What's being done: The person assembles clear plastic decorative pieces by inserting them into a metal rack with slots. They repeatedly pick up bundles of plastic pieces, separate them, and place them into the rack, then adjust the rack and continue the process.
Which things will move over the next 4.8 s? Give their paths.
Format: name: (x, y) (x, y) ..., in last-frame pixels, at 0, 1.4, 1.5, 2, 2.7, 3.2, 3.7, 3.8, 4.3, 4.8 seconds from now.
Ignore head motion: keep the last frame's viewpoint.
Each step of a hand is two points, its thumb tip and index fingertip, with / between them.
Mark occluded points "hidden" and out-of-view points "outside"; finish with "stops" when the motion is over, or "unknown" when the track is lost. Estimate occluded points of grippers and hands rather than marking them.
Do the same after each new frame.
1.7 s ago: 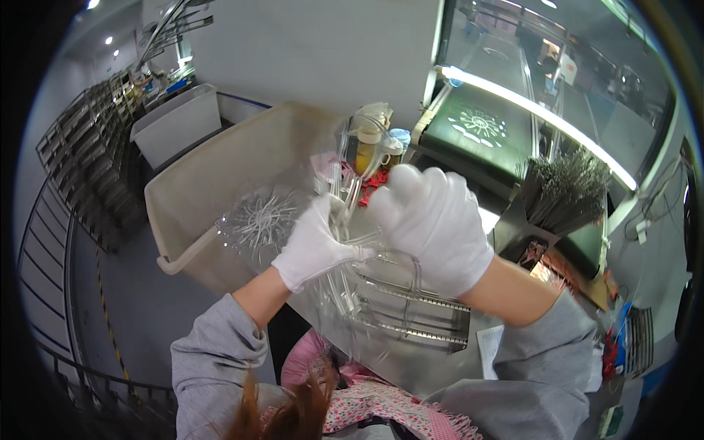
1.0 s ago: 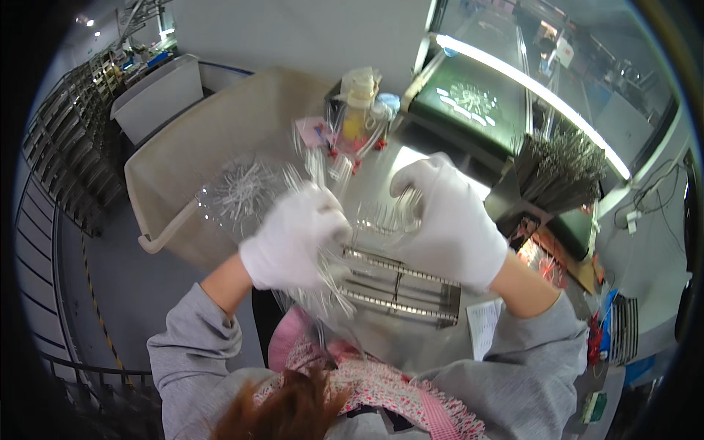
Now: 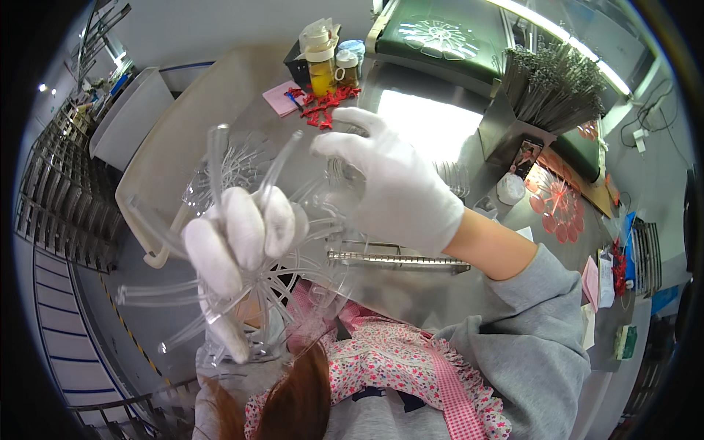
bunch of clear plastic sprues: (253, 269) (327, 269) (325, 259) (316, 221) (328, 260) (333, 301) (331, 291) (336, 235) hidden hidden
stack of clear plastic lenses: (343, 178) (432, 123) (525, 155) (497, 248) hidden hidden hidden (494, 258) stops
stack of clear plastic lenses: hidden hidden hidden hidden (451, 205) (433, 179) (390, 187) (389, 199) (348, 281) (361, 258)
left hand: (237, 353)/(217, 290) (367, 235)/(386, 178) (394, 221)/(387, 167) (334, 264)/(352, 202) (342, 273)/(357, 244) (334, 323)/(358, 307) (340, 324)/(355, 305) (338, 279)/(351, 262) (362, 302)/(354, 237) (369, 270)/(346, 208)
right hand: (333, 191)/(330, 146) (345, 208)/(315, 207) (382, 171)/(378, 153) (478, 256)/(488, 250) (415, 193)/(430, 156) (402, 201)/(406, 146) (380, 217)/(374, 168) (386, 223)/(380, 181) (352, 270)/(328, 235) (360, 292)/(346, 221)

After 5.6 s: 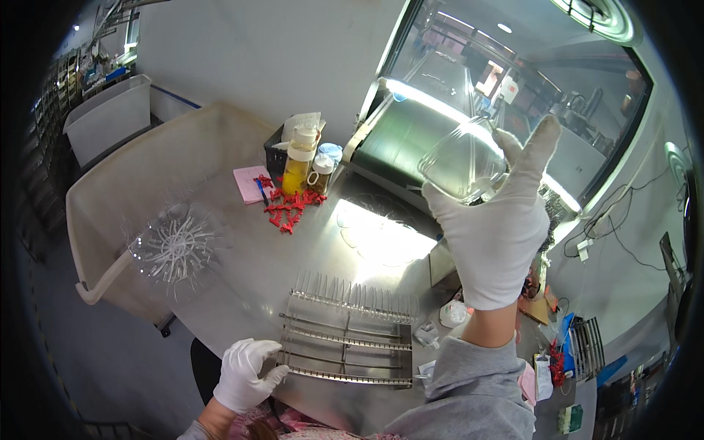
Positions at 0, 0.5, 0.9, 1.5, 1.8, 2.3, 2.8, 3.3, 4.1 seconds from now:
stack of clear plastic lenses: (464, 165) (449, 173) (360, 307) (303, 343) (318, 341) (301, 338) (334, 346) (354, 343) hidden
left hand: (286, 371)/(276, 351) (280, 362)/(272, 344) (296, 395)/(290, 365) (283, 353)/(278, 330) (281, 351)/(275, 331) (280, 352)/(272, 335) (273, 345)/(265, 326) (307, 343)/(304, 321) (251, 338)/(243, 328)
right hand: (435, 178)/(555, 113) (426, 194)/(520, 117) (340, 326)/(365, 280) (303, 347)/(295, 335) (309, 344)/(309, 335) (299, 343)/(293, 331) (337, 352)/(328, 343) (359, 360)/(359, 318) (304, 353)/(303, 317)

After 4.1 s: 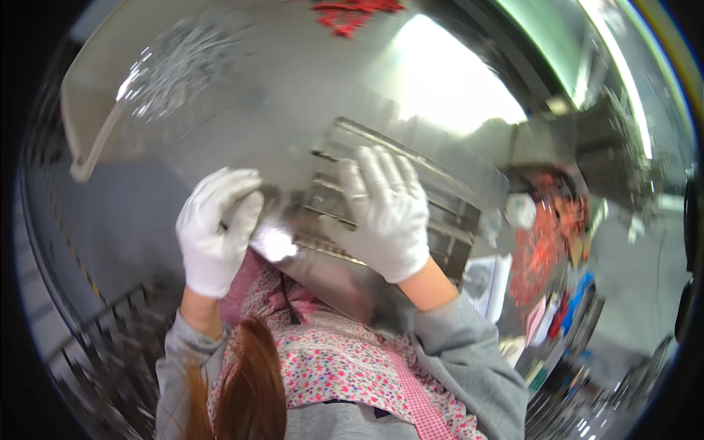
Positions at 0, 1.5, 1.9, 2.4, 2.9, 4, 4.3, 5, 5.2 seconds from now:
stack of clear plastic lenses: (477, 279) (462, 305) (549, 219) (441, 224) (419, 231) hidden hidden hidden hidden
left hand: (257, 200)/(246, 185) (450, 300)/(487, 274) (386, 276)/(417, 200) (371, 227)/(408, 166) (340, 221)/(372, 146) (436, 250)/(466, 189) (440, 220)/(460, 165) (271, 176)/(239, 104) (253, 174)/(224, 116)
right hand: (336, 220)/(348, 167) (451, 346)/(464, 255) (528, 214)/(551, 208) (425, 235)/(447, 213) (424, 245)/(424, 239) (521, 200)/(540, 189) (650, 149)/(656, 152) (665, 131)/(666, 135) (647, 147)/(650, 152)

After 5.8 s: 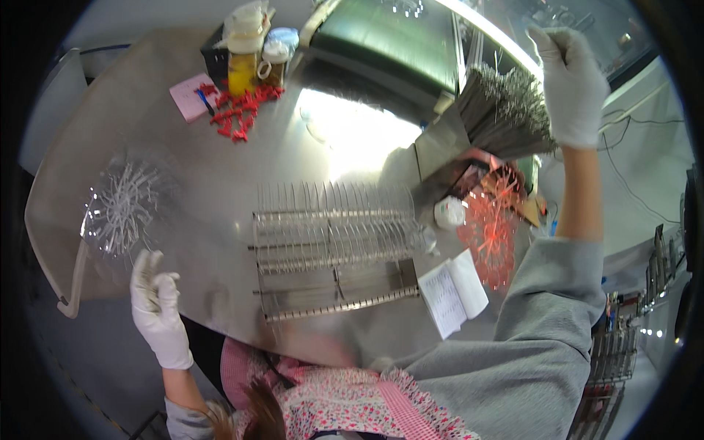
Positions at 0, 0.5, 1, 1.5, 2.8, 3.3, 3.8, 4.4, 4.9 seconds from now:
slotted metal rack: (333, 262) (311, 262) (320, 260) (318, 260) (333, 263) stops
thin metal rod: (530, 66) (167, 263) (238, 257) (243, 259) hidden hidden hidden hidden hidden
clear plastic lens wheel: (354, 123) (354, 123) (354, 123) (354, 123) (354, 123) (356, 119) (405, 105) (349, 197) (387, 170)
left hand: (173, 274)/(147, 246) (165, 254)/(167, 253) (203, 244)/(206, 244) (241, 249)/(248, 252) (253, 286)/(236, 258) (258, 284)/(246, 271) (266, 269)/(246, 267) (254, 260)/(237, 247) (251, 259)/(236, 254)
right hand: (533, 51)/(545, 51) (289, 285)/(286, 219) (292, 275)/(268, 246) (307, 269)/(279, 243) (403, 189)/(403, 168) (356, 109)/(357, 112) (414, 117)/(414, 104) (355, 193)/(353, 193) (409, 170)/(398, 163)

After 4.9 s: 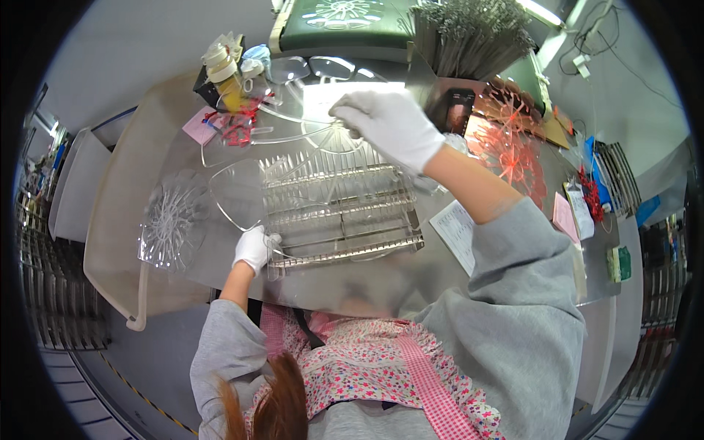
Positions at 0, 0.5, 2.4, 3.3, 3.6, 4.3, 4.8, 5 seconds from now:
clear plastic lens wheel: (336, 121) (343, 122) (354, 34) (242, 121) (230, 155) (287, 180) (298, 205) (258, 168)
clear plastic lens wheel: (344, 13) (344, 13) (331, 25) (204, 121) (180, 171) (242, 211) (263, 242) (227, 187)
left hand: (278, 236)/(267, 236) (263, 209)/(249, 161) (276, 234)/(275, 226) (231, 161)/(173, 131) (190, 202)/(129, 145) (255, 228)/(282, 123) (340, 279)/(329, 217) (284, 200)/(237, 158)
right hand: (338, 112)/(337, 111) (337, 124)/(333, 109) (349, 42)/(356, 45) (246, 154)/(258, 136) (228, 223)/(214, 170) (325, 273)/(309, 245) (284, 91)/(176, 81) (308, 111)/(296, 56)

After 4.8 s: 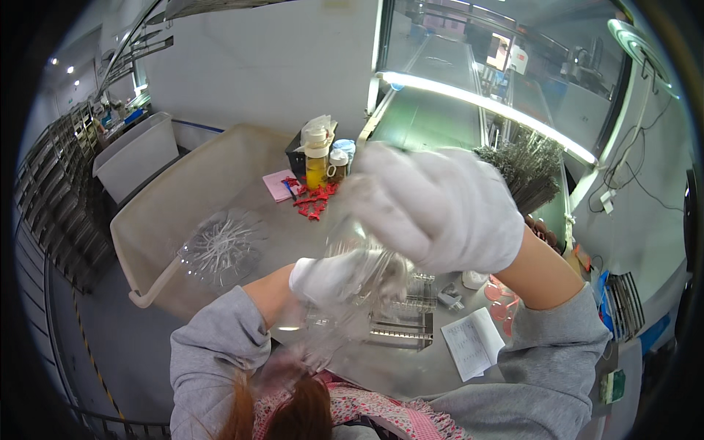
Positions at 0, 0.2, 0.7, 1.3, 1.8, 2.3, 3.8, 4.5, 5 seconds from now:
clear plastic lens wheel: (357, 275) (325, 241) (307, 256) (271, 307) (261, 296) (285, 294) hidden (279, 244) (341, 325)
clear plastic lens wheel: (357, 275) (325, 241) (307, 256) (271, 307) (261, 296) (285, 294) hidden (279, 244) (341, 325)
stack of clear plastic lenses: hidden (401, 236) (388, 236) (362, 219) (340, 231) (355, 265) (384, 232) (462, 331) hidden
left hand: (380, 321)/(385, 284) (355, 266)/(337, 226) (323, 304)/(322, 275) (288, 359)/(283, 325) (268, 347)/(256, 301) (280, 355)/(280, 325) (421, 280)/(412, 213) (296, 278)/(298, 238) (323, 375)/(353, 334)
right hand: (400, 206)/(369, 182) (401, 218)/(404, 186) (370, 254)/(371, 207) (352, 231)/(359, 187) (333, 249)/(338, 205) (352, 282)/(352, 263) (317, 269)/(328, 255) (449, 335)/(458, 326) (399, 312)/(423, 290)

